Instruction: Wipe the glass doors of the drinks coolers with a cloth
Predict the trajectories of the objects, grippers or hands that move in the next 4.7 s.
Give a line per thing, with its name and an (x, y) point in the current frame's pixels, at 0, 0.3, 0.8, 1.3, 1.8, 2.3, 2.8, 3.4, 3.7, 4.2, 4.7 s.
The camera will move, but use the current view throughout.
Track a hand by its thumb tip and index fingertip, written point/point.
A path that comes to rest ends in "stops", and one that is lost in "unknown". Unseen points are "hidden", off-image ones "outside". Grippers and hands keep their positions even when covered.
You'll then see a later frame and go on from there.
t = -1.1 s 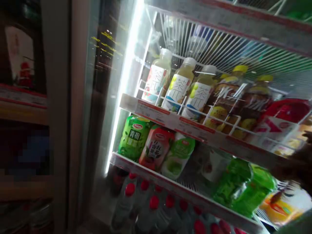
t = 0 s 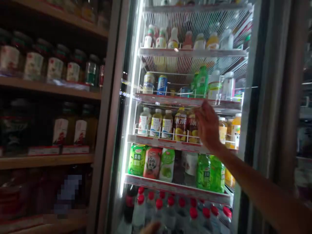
crumpled beige cleaning cloth: (199, 117) (184, 148) (240, 131) (239, 141) (220, 128) (199, 138) (181, 144) (140, 137) (186, 163) (174, 170) (165, 177)
left hand: (159, 206)/(159, 197) (160, 150)/(160, 138) (165, 156)/(167, 143) (172, 158)/(174, 146) (180, 160)/(183, 147) (202, 148)/(206, 137) (180, 151)/(186, 140) (148, 143)/(148, 132) (182, 173)/(192, 167) (171, 178)/(179, 172) (165, 184)/(173, 176)
right hand: (198, 127)/(192, 115) (191, 156)/(179, 151) (240, 146)/(230, 135) (238, 154)/(233, 142) (221, 141)/(219, 129) (219, 143)/(227, 130) (216, 146)/(222, 133) (216, 146)/(220, 133) (216, 147)/(220, 133) (215, 152)/(219, 139) (215, 153)/(219, 139)

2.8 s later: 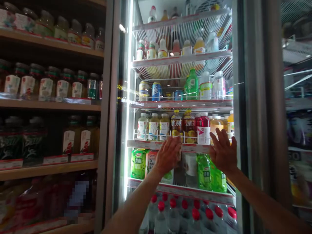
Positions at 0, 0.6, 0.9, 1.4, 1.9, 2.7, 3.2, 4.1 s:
crumpled beige cleaning cloth: (175, 146) (136, 142) (181, 164) (171, 172) (162, 179) (136, 174) (126, 178) (127, 168)
left hand: (175, 152)/(178, 142) (145, 147)/(143, 137) (179, 174)/(187, 167) (168, 180)/(175, 173) (164, 186)/(170, 177) (142, 179)/(141, 168) (134, 182)/(131, 171) (137, 174)/(136, 163)
right hand: (209, 145)/(211, 132) (208, 145)/(210, 132) (209, 146)/(210, 132) (208, 151)/(210, 138) (209, 152)/(210, 138) (210, 153)/(209, 140) (210, 154)/(210, 141) (212, 160)/(209, 147)

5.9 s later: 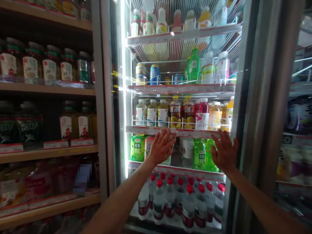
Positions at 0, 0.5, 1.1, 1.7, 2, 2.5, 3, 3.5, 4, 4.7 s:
crumpled beige cleaning cloth: (167, 138) (174, 139) (165, 126) (125, 117) (168, 115) (171, 117) (152, 135) (149, 147) (142, 154) (151, 144)
left hand: (169, 146)/(173, 139) (175, 147)/(180, 140) (165, 133)/(168, 125) (136, 119)/(132, 112) (173, 122)/(176, 113) (173, 125)/(176, 115) (156, 139)/(157, 130) (153, 150)/(153, 141) (148, 158)/(147, 148) (156, 149)/(157, 140)

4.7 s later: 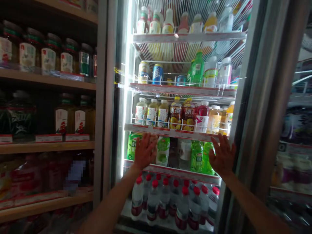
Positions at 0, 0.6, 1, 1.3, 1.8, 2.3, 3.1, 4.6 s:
crumpled beige cleaning cloth: (150, 144) (132, 126) (171, 139) (150, 126) (177, 133) (225, 131) (185, 144) (185, 162)
left hand: (154, 148)/(157, 140) (143, 131)/(140, 121) (173, 147)/(178, 141) (156, 132)/(155, 122) (177, 147)/(174, 130) (151, 131)/(144, 120) unknown
right hand: (210, 148)/(212, 137) (210, 148)/(212, 136) (210, 148)/(212, 137) (209, 148)/(212, 136) (180, 148)/(177, 135) (213, 131)/(220, 119) (184, 146)/(180, 138) (181, 166)/(179, 155)

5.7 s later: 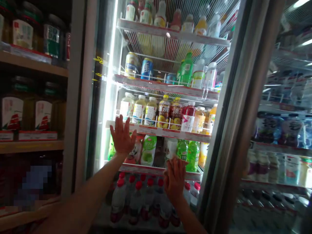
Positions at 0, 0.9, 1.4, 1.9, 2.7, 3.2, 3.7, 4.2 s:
crumpled beige cleaning cloth: (173, 168) (197, 173) (191, 157) (202, 154) (189, 148) (198, 146) (180, 143) (181, 133)
left hand: (136, 131)/(129, 117) (135, 137)/(129, 123) (135, 136)/(129, 124) unknown
right hand: (169, 174)/(168, 161) (190, 173)/(195, 162) (183, 161)/(187, 149) (195, 155)/(200, 143) (183, 151)/(184, 139) (192, 148)/(193, 136) (179, 146)/(177, 134) (178, 138)/(175, 126)

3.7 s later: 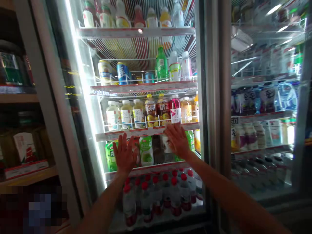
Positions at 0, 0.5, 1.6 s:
crumpled beige cleaning cloth: (171, 137) (169, 128) (175, 110)
left hand: (137, 147)/(133, 136) (134, 138)/(129, 126) (134, 129)/(127, 117)
right hand: (171, 140)/(165, 130) (168, 133)/(162, 123) (175, 116)/(170, 105)

